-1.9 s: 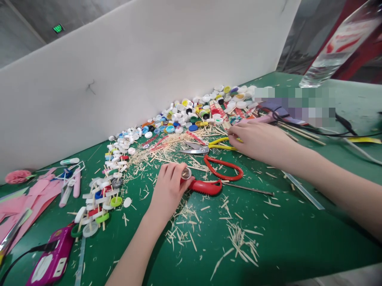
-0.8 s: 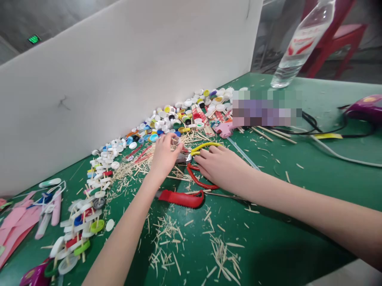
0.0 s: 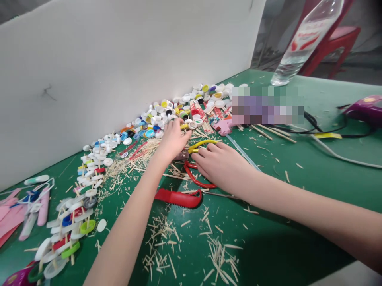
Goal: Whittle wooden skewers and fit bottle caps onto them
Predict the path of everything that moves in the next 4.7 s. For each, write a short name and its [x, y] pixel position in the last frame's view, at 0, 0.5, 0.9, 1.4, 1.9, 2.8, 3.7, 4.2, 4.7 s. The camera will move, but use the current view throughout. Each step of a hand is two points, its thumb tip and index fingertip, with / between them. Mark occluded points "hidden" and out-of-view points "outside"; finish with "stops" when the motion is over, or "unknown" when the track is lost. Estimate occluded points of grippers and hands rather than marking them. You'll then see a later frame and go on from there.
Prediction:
red utility knife: [177, 198] [168, 197] [173, 197] [172, 200] [173, 204] [175, 203] [154, 209] [160, 209] [165, 209]
wooden skewer: [167, 181] [167, 181] [157, 181] [157, 182] [161, 186] [81, 195] [91, 192] [121, 186] [121, 190]
left hand: [189, 132]/[185, 124] [160, 174]/[162, 171] [156, 174]/[158, 175] [157, 177]/[157, 176] [163, 182]/[164, 178] [101, 164]/[112, 165] [126, 167]/[137, 176] [128, 182]/[150, 177] [131, 182]/[147, 176]
right hand: [199, 163]/[200, 161] [181, 212]/[181, 192] [187, 193]/[186, 187] [187, 196]/[187, 194] [188, 199]/[190, 199] [185, 203]/[178, 195] [180, 211]/[161, 204] unknown

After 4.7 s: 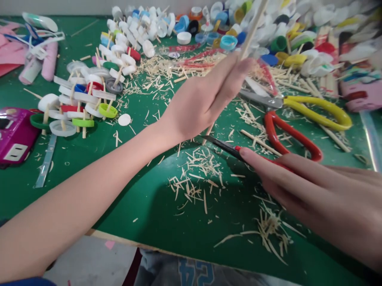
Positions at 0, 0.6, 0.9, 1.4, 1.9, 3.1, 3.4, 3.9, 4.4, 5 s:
red utility knife: [242, 153] [243, 156] [252, 164] [245, 161] [245, 161] [246, 165] [244, 169] [269, 171] [261, 174] [270, 182]
wooden skewer: [242, 60] [264, 33] [248, 61] [226, 63] [225, 69] [229, 66] [231, 63] [227, 67] [225, 69] [227, 71]
left hand: [235, 71]/[231, 92] [257, 72]/[231, 104] [269, 63]/[228, 110] [249, 56]/[217, 102] [248, 60]/[218, 99] [249, 66]/[215, 108] [252, 68]/[216, 108] [244, 67]/[213, 105] [243, 66]/[213, 105] [244, 67]/[214, 109]
right hand: [270, 182]/[247, 154] [269, 179]/[240, 151] [271, 182]/[238, 154] [271, 178]/[238, 148] [264, 176]/[233, 152] [263, 185]/[234, 152] [266, 185]/[231, 155] [284, 189]/[249, 151] [271, 190]/[243, 159] [285, 199]/[243, 165]

